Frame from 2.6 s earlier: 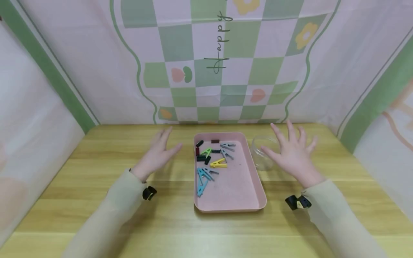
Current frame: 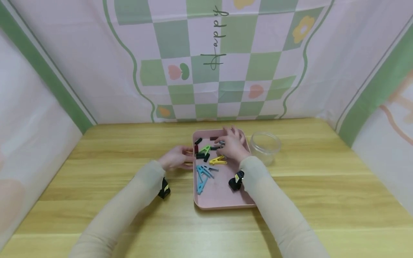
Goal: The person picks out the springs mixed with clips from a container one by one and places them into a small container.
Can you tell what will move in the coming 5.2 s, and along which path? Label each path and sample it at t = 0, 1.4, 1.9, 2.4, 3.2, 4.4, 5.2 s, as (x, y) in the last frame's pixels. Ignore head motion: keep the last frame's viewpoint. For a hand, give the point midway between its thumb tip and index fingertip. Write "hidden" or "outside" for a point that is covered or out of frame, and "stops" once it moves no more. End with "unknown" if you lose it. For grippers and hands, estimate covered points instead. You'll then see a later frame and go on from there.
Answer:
black spring: (214, 148) (214, 148) (214, 149) (213, 145) (213, 140) (220, 123) (240, 116)
right hand: (225, 148) (227, 150) (225, 148) (225, 146) (224, 141) (232, 123) (252, 116)

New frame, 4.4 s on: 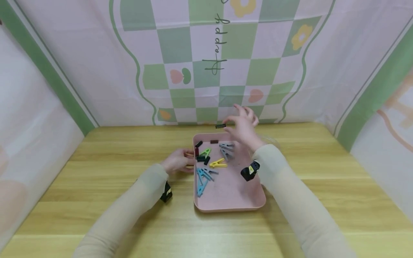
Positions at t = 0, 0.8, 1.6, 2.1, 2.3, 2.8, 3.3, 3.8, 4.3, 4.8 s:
black spring: (221, 126) (240, 119) (263, 125) (269, 132) (268, 133) (266, 136) (259, 151) hidden hidden hidden
right hand: (233, 126) (252, 119) (276, 126) (281, 133) (280, 135) (278, 137) (275, 137) (275, 135) (273, 134) (270, 133)

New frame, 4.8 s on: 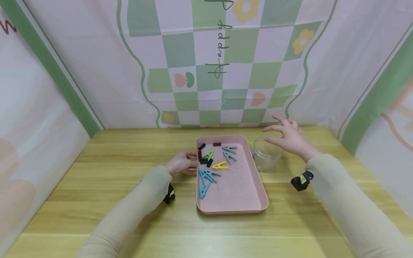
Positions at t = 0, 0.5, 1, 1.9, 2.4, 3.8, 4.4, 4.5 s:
right hand: (272, 135) (266, 132) (257, 131) (237, 133) (231, 141) (225, 146) stops

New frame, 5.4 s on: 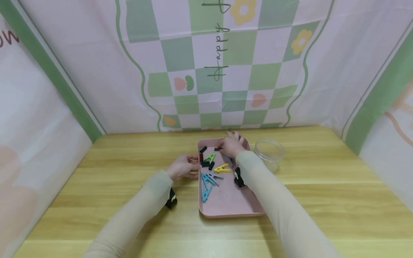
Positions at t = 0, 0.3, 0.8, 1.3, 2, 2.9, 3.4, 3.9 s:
brown spring: (218, 148) (218, 150) (218, 150) (218, 148) (217, 144) (219, 141) (219, 133) (223, 128)
right hand: (227, 150) (227, 150) (227, 152) (227, 151) (224, 148) (228, 143) (229, 135) (234, 130)

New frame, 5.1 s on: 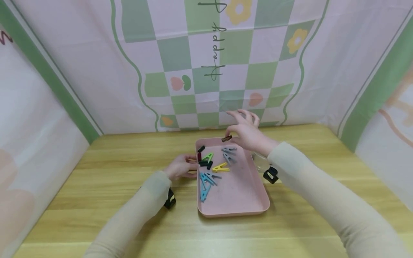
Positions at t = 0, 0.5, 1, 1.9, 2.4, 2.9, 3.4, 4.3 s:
brown spring: (226, 138) (241, 142) (258, 143) (266, 143) (264, 142) (255, 156) stops
right hand: (237, 140) (252, 144) (268, 145) (276, 145) (274, 145) (271, 141) (266, 139) (252, 137)

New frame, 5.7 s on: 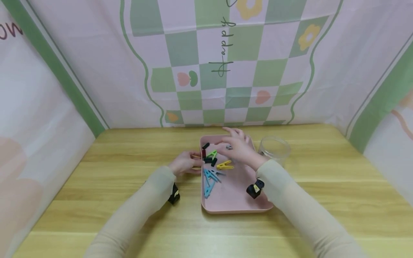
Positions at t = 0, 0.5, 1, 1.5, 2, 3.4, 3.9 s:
right hand: (226, 148) (223, 156) (224, 161) stops

